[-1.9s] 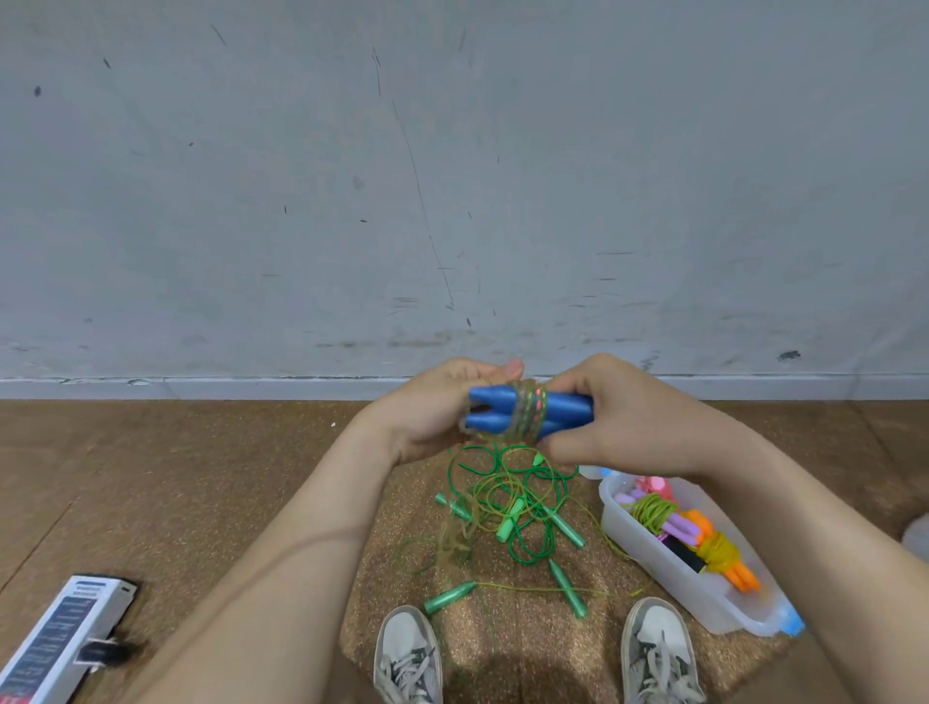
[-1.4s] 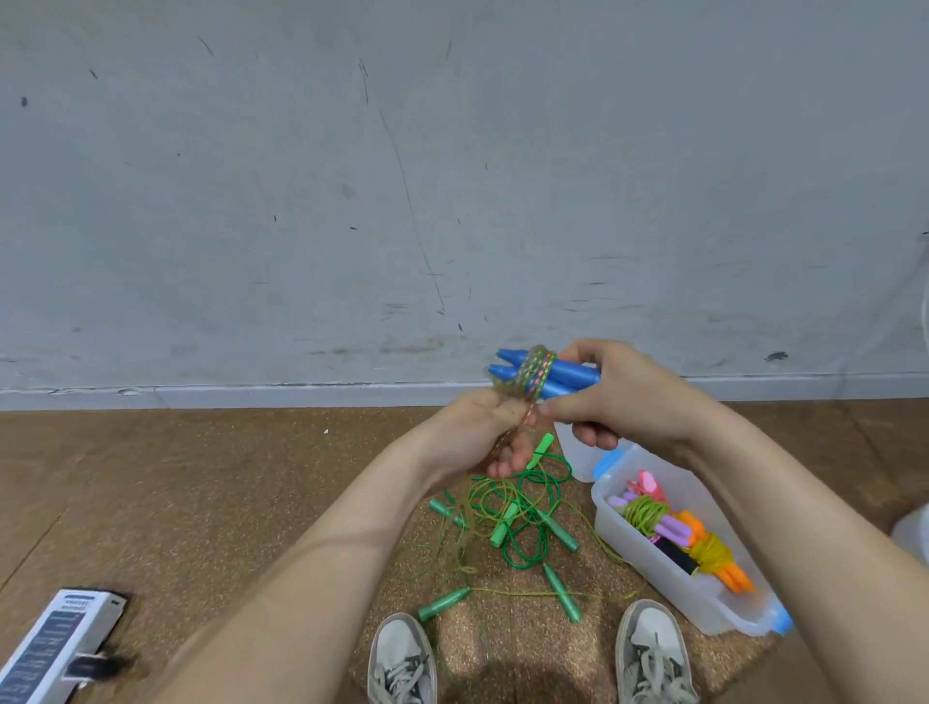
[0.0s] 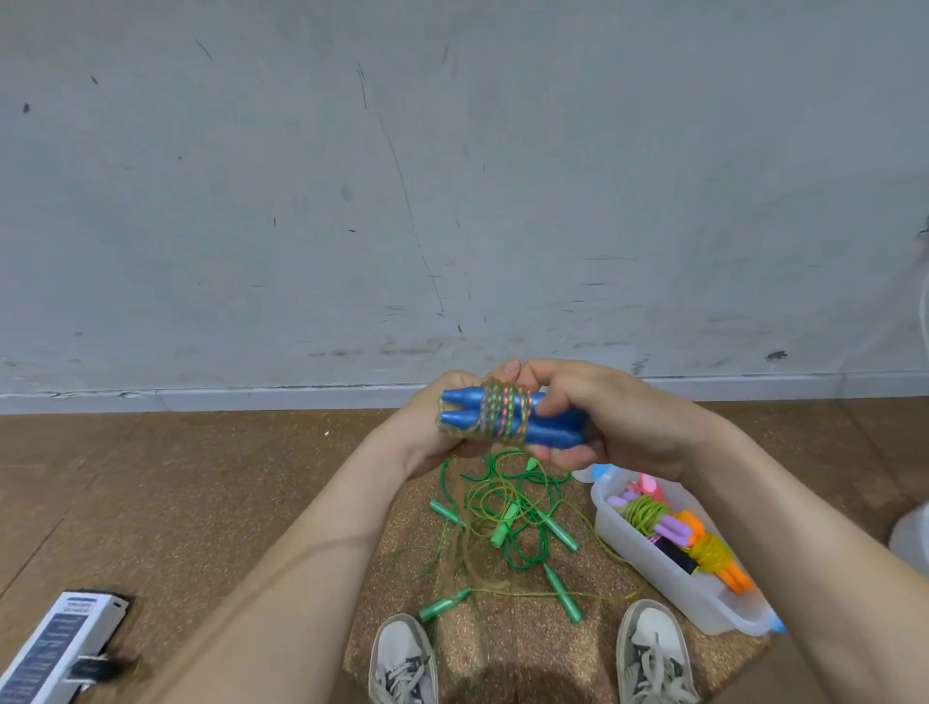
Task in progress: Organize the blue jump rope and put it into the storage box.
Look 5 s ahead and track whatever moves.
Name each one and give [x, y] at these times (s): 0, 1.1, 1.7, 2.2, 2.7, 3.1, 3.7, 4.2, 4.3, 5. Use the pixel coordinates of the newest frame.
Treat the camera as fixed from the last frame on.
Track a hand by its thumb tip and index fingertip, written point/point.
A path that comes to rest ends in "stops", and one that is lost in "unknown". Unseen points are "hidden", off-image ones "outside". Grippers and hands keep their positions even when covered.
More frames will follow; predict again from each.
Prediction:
blue-handled jump rope with multicolored cord: [508, 412] [509, 435] [534, 369] [564, 389] [553, 439] [554, 359] [548, 388] [539, 453] [543, 451] [585, 346]
left hand: [521, 364]/[501, 410] [521, 390]/[507, 397] [527, 398]/[528, 431] [571, 418]/[567, 413] [542, 403]/[531, 419] [529, 367]/[536, 386] [540, 458]/[540, 443] [558, 414]/[522, 418] [554, 407]/[516, 418] [565, 397]/[592, 412]
right hand: [529, 417]/[529, 412] [517, 366]/[540, 389] [558, 339]/[564, 359] [594, 334]/[599, 366] [534, 358]/[565, 400] [572, 335]/[582, 361] [565, 329]/[578, 362] [520, 354]/[554, 409] [521, 351]/[552, 409] [644, 322]/[625, 349]

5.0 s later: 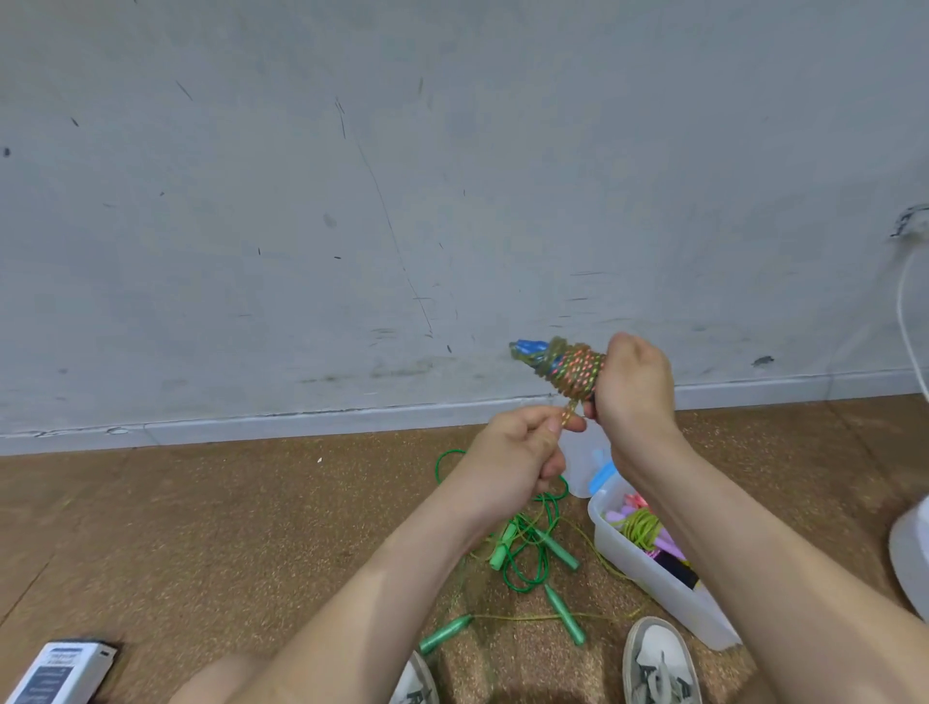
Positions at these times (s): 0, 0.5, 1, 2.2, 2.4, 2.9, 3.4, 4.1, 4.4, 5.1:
blue-handled jump rope with multicolored cord: [568, 367] [531, 446] [532, 417] [529, 416] [536, 421] [534, 395] [508, 440] [533, 431] [524, 441] [552, 467]
left hand: [550, 420]/[578, 433] [523, 434]/[505, 427] [509, 377]/[513, 403] [523, 444]/[520, 440] [518, 441]/[519, 435] [473, 413]/[475, 418] [477, 421]/[494, 425] [493, 462]/[483, 449] [495, 437]/[496, 440] [502, 428]/[515, 415]
right hand: [624, 341]/[607, 368] [530, 377]/[549, 399] [532, 350]/[550, 388] [512, 444]/[513, 417] [511, 450]/[518, 424] [510, 415]/[511, 392] [463, 470]/[475, 444] [511, 460]/[519, 459] [505, 464]/[509, 465] [503, 458]/[517, 462]

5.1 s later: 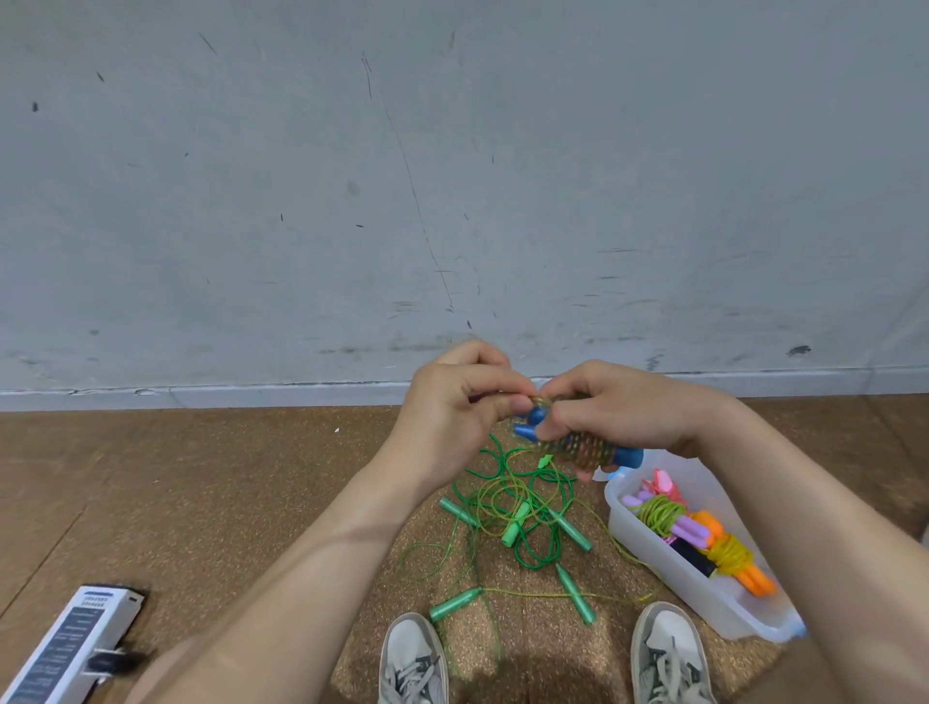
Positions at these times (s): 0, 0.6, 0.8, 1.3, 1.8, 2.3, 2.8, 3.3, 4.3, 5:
blue-handled jump rope with multicolored cord: [578, 446] [584, 443] [584, 440] [566, 440] [567, 404] [561, 383] [535, 348] [584, 398] [751, 513] [734, 592]
left hand: [527, 402]/[541, 390] [536, 405]/[550, 398] [527, 403]/[540, 389] [520, 402]/[532, 390] [522, 384]/[519, 344] [510, 377]/[525, 373] [552, 384]/[548, 399] [557, 382]/[563, 364] [722, 518]/[743, 516] [701, 562]/[708, 563]
right hand: [527, 433]/[540, 439] [534, 432]/[539, 438] [530, 422]/[535, 431] [513, 397]/[513, 428] [533, 361]/[519, 392] [542, 324]/[536, 364] [531, 325]/[533, 361] [585, 438]/[561, 380] [775, 511]/[765, 500] [758, 585]/[768, 592]

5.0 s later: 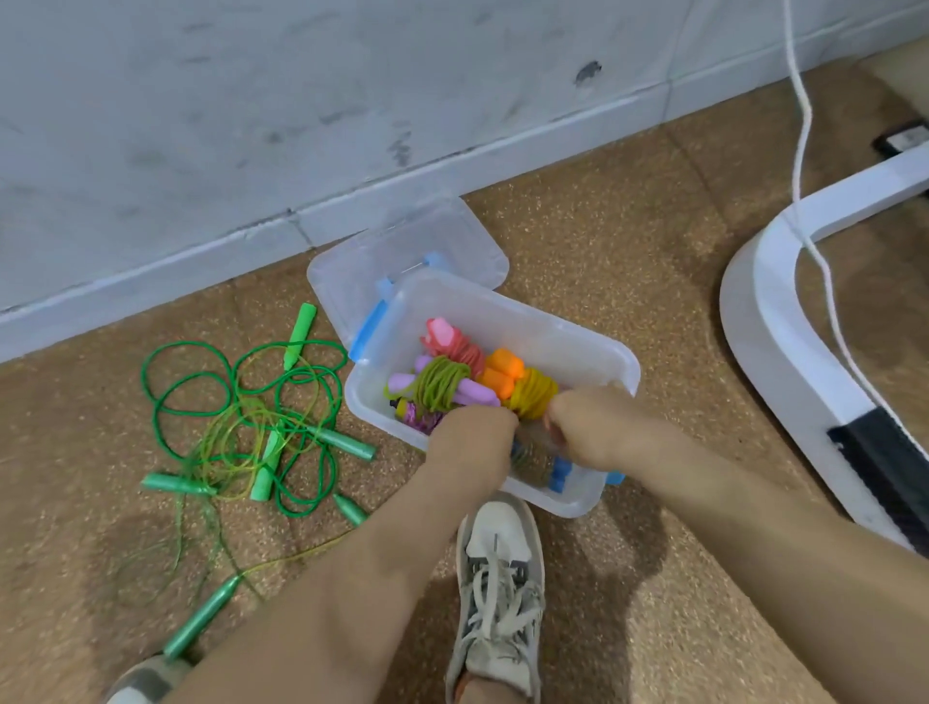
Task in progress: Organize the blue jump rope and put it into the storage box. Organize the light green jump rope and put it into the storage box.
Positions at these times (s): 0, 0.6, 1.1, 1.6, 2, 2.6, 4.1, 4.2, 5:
light green jump rope with yellow-green cord: [244, 440] [244, 440] [244, 440] [244, 440] [244, 440] outside outside outside hidden
left hand: [492, 438]/[504, 430] [530, 444]/[525, 439] [529, 452]/[520, 452] [315, 444]/[345, 435] [299, 483]/[263, 439] outside unknown
right hand: [560, 440]/[571, 445] [548, 438]/[552, 438] [535, 444]/[535, 436] [409, 376]/[394, 385] [310, 505]/[328, 445] outside unknown

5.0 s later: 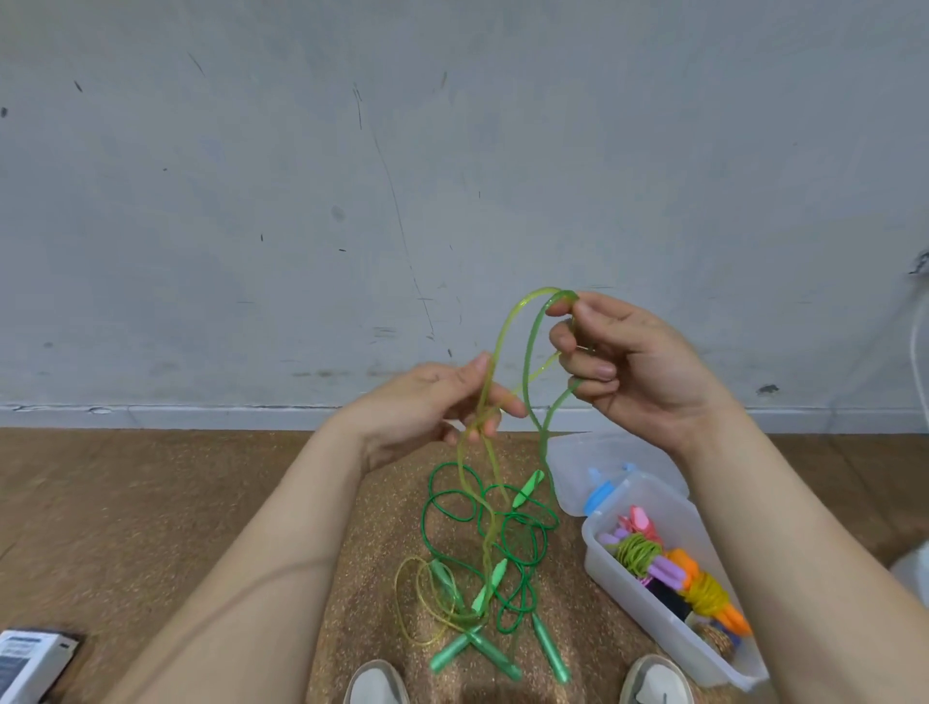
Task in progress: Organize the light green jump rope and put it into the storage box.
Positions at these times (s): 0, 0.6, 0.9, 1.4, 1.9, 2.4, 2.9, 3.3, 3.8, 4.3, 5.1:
light green jump rope with yellow-green cord: [482, 435] [458, 358] [498, 375] [498, 430] [556, 413] [550, 422] [512, 445] [531, 426] [477, 448] [510, 465] [479, 433]
left hand: [503, 361]/[518, 414] [375, 257]/[400, 260] [301, 342]/[319, 341] [500, 412]/[485, 453] [348, 345]/[371, 319] [435, 314]/[454, 323] [338, 331]/[354, 362] [520, 490]/[531, 535] [492, 485]/[492, 507] [515, 420]/[511, 432] [462, 402]/[474, 387]
right hand: [569, 310]/[553, 314] [456, 515]/[452, 519] [510, 406]/[503, 427] [508, 444]/[503, 459] [512, 361]/[525, 389] [514, 355]/[473, 387] [482, 410]/[492, 443] [505, 343]/[501, 362] [556, 343]/[534, 367] [482, 358]/[452, 415] [455, 421]/[448, 474]

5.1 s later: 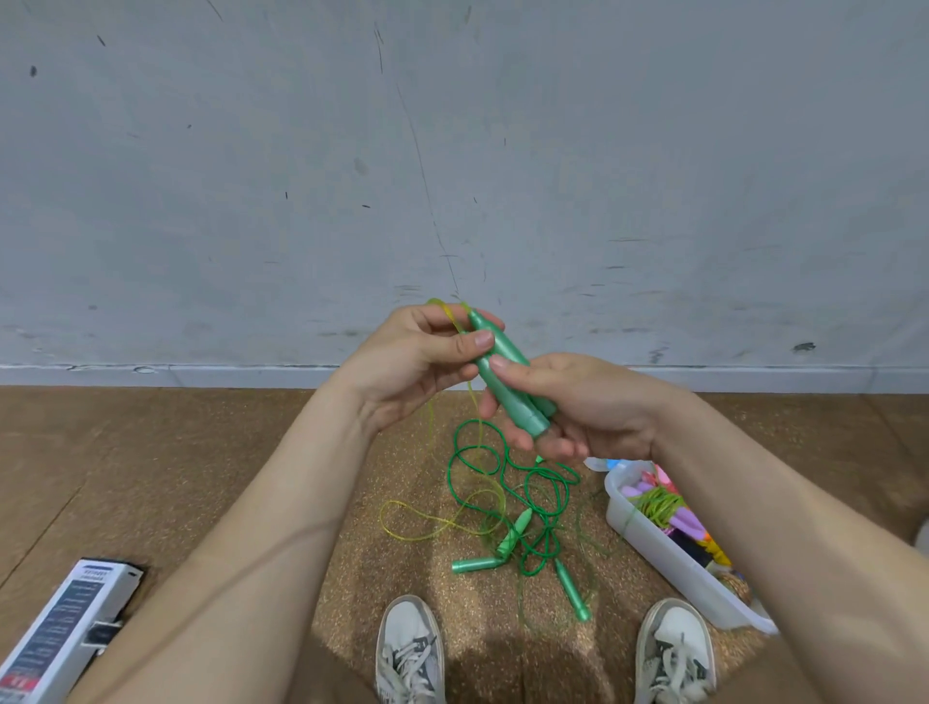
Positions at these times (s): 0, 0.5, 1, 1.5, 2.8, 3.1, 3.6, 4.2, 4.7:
light green jump rope with yellow-green cord: [508, 377] [502, 379] [511, 355] [529, 303] [527, 395] [565, 317] [554, 378] [537, 402] [571, 321]
left hand: [493, 342]/[504, 328] [509, 333]/[509, 332] [502, 307]/[495, 339] [516, 285]/[508, 315] [523, 342]/[506, 370] [538, 335]/[543, 366] [555, 364]/[553, 352] [569, 362]/[555, 382] [550, 334]/[556, 350]
right hand: [486, 360]/[479, 412] [466, 389]/[449, 406] [482, 379]/[483, 390] [505, 307]/[502, 322] [509, 394]/[557, 436] [563, 312]/[572, 355] [543, 392]/[590, 409] [553, 412]/[573, 453] [556, 370]/[581, 378]

